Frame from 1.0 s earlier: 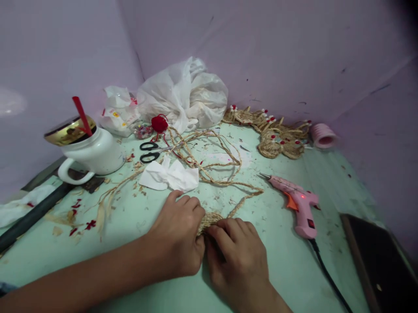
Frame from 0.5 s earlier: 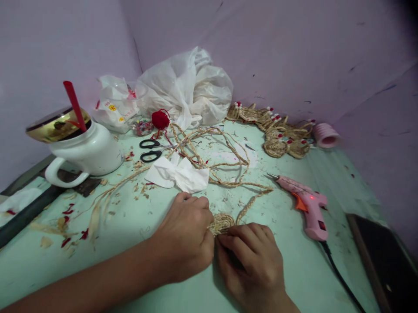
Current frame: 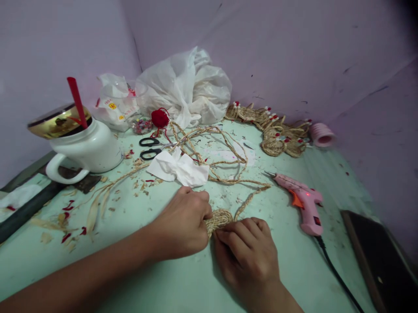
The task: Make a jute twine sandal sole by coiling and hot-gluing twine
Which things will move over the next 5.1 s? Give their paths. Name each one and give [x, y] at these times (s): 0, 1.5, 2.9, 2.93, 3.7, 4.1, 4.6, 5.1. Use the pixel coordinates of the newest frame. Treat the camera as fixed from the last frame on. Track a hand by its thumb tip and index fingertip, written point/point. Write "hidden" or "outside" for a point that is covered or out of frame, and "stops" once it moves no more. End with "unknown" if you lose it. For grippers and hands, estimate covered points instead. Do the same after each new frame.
coiled jute twine sole: [218, 221] [216, 223] [196, 230] [195, 231] [216, 227] [218, 223] [217, 232] [213, 215]
long jute twine strand: [217, 160] [218, 163] [216, 169] [217, 169] [211, 160] [216, 157] [219, 155] [219, 155]
pink hot glue gun: [302, 196] [302, 196] [302, 196] [302, 196] [302, 196] [302, 196] [301, 193] [321, 199]
left hand: [196, 223]/[199, 232] [207, 229]/[209, 225] [198, 214]/[205, 212] [198, 214]/[205, 212] [210, 227]/[207, 210] [206, 231]/[207, 223] [201, 236]/[204, 236] [198, 219]/[214, 207]
right hand: [218, 233]/[216, 241] [230, 237]/[223, 239] [219, 235]/[205, 239] [218, 235]/[205, 239] [257, 212]/[250, 205] [268, 202]/[261, 202] [294, 206]/[298, 211] [312, 233]/[300, 211]

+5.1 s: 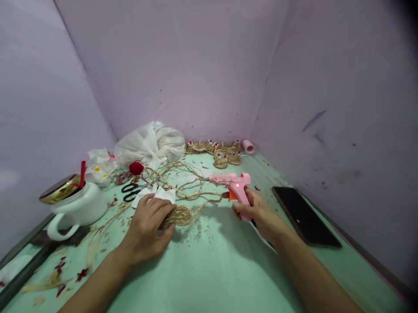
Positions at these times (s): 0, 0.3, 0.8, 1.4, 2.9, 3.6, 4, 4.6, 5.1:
coiled jute twine sole: [179, 216] [178, 215] [181, 216] [184, 217] [190, 227] [190, 229] [187, 235] [187, 239] [188, 241]
pink hot glue gun: [234, 183] [235, 209] [234, 214] [234, 213] [232, 215] [237, 202] [243, 181] [247, 186] [247, 186]
left hand: [171, 222]/[178, 209] [171, 221]/[177, 209] [172, 221]/[179, 210] [174, 223]/[181, 211] [180, 228]/[189, 219] [181, 231]/[189, 221] [176, 241]/[187, 230] [177, 240]/[190, 232] [179, 243]/[191, 237]
right hand: [232, 203]/[229, 195] [235, 226]/[233, 224] [235, 232]/[233, 229] [234, 232]/[236, 229] [233, 235]/[234, 229] [236, 220]/[237, 217] [243, 189]/[247, 194] [215, 230]/[212, 237] [213, 224]/[207, 232]

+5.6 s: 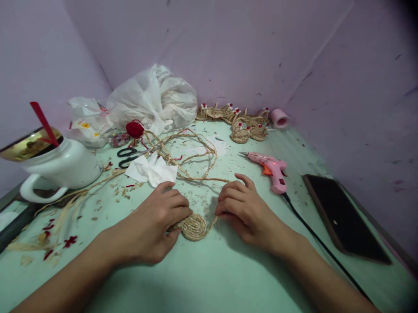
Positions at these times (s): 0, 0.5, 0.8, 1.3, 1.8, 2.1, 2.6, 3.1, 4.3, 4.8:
coiled jute twine sole: [191, 227] [193, 227] [195, 232] [195, 236] [194, 226] [196, 218] [199, 215] [198, 215] [183, 201] [182, 203]
long jute twine strand: [190, 156] [189, 156] [190, 155] [190, 156] [188, 159] [186, 161] [188, 162] [187, 161] [178, 159] [178, 159]
pink hot glue gun: [272, 167] [272, 167] [272, 167] [272, 167] [272, 167] [272, 167] [272, 167] [272, 167] [260, 175] [234, 206]
left hand: [180, 226]/[196, 223] [181, 225]/[196, 225] [185, 226]/[200, 229] [185, 228]/[201, 235] [187, 217]/[185, 223] [189, 220]/[185, 227] [192, 236]/[191, 229] [197, 239]/[191, 228] [174, 217]/[175, 201] [173, 218]/[173, 209]
right hand: [224, 212]/[217, 217] [211, 209]/[208, 212] [207, 210]/[212, 212] [203, 220]/[209, 217] [205, 227]/[213, 225] [200, 233]/[207, 230] [204, 232]/[209, 233] [206, 228]/[210, 233] [253, 202]/[246, 193] [239, 228]/[228, 218]

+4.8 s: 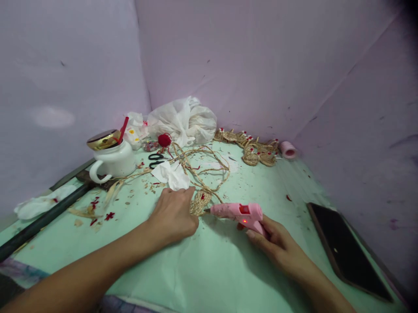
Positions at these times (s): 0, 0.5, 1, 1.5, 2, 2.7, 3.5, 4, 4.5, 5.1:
coiled jute twine sole: [199, 203] [201, 203] [200, 202] [200, 202] [200, 202] [200, 203] [201, 203] [200, 202] [203, 208] [202, 212]
pink hot glue gun: [242, 214] [240, 215] [240, 211] [243, 209] [241, 211] [247, 206] [249, 204] [246, 206] [273, 190] [274, 191]
left hand: [191, 213]/[192, 206] [192, 215]/[195, 206] [193, 213]/[195, 203] [192, 212]/[194, 205] [193, 213]/[195, 205] [192, 212]/[195, 204] [193, 213]/[195, 203] [191, 213]/[194, 204] [190, 219]/[196, 211] [191, 227]/[197, 215]
right hand: [245, 230]/[236, 223] [242, 230]/[234, 225] [243, 228]/[241, 228] [245, 225]/[248, 231] [242, 227]/[240, 227] [248, 220]/[247, 220] [249, 219]/[251, 222] [247, 223]/[246, 223] [271, 201]/[268, 205] [213, 170]/[215, 176]

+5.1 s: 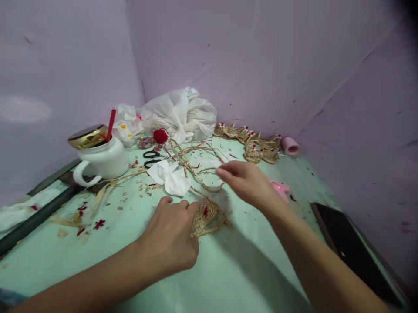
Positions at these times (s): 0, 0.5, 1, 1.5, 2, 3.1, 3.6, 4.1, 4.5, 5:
coiled jute twine sole: [203, 217] [204, 217] [202, 207] [202, 212] [203, 212] [201, 213] [202, 214] [203, 214] [208, 219] [208, 220]
long jute twine strand: [198, 165] [217, 150] [251, 152] [228, 170] [228, 170] [223, 161] [227, 172] [239, 160] [226, 163] [220, 160]
crumpled white tissue: [170, 177] [180, 176] [229, 163] [210, 167] [173, 118] [172, 128] stops
left hand: [191, 235]/[197, 220] [189, 238]/[199, 214] [190, 223]/[198, 204] [187, 233]/[199, 209] [190, 234]/[197, 209] [187, 230]/[197, 213] unknown
right hand: [215, 171]/[217, 177] [224, 124]/[220, 123] [265, 120]/[262, 118] [224, 160]/[233, 163] [177, 112]/[174, 108] [242, 129]/[238, 131] [214, 151]/[205, 152] [261, 151]/[254, 153] [228, 226]/[225, 222] [193, 190]/[205, 193]

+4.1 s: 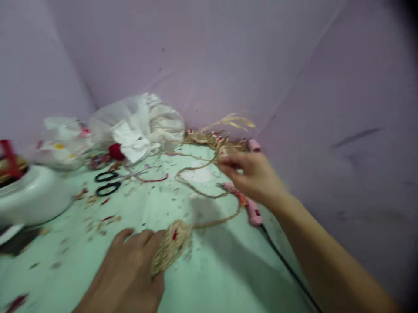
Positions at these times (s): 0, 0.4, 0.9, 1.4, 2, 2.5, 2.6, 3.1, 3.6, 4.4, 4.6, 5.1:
coiled jute twine sole: [171, 247] [176, 255] [174, 258] [177, 254] [177, 255] [176, 255] [176, 255] [177, 254] [176, 255] [178, 251] [181, 247] [180, 247]
long jute twine strand: [204, 178] [191, 184] [185, 180] [202, 170] [191, 189] [190, 192] [190, 192] [187, 193] [187, 193] [188, 193] [190, 192] [193, 190]
left hand: [152, 266]/[168, 244] [160, 282]/[173, 249] [158, 287]/[172, 260] [158, 284]/[172, 257] [160, 281]/[169, 261] [160, 284]/[169, 263] [160, 284]/[169, 263] [159, 285]/[168, 264] [159, 285]/[171, 261] [176, 273]/[169, 261] [175, 266]/[172, 255] [172, 265]/[171, 259]
right hand: [223, 167]/[218, 169] [196, 262]/[192, 259] [159, 219]/[174, 218] [210, 98]/[211, 95] [197, 258]/[200, 244] [200, 247]/[215, 265] [198, 251]/[214, 273] [197, 272]/[196, 277] [190, 267]/[197, 274] [186, 260]/[198, 275] [187, 258]/[196, 273] [200, 251]/[198, 256]

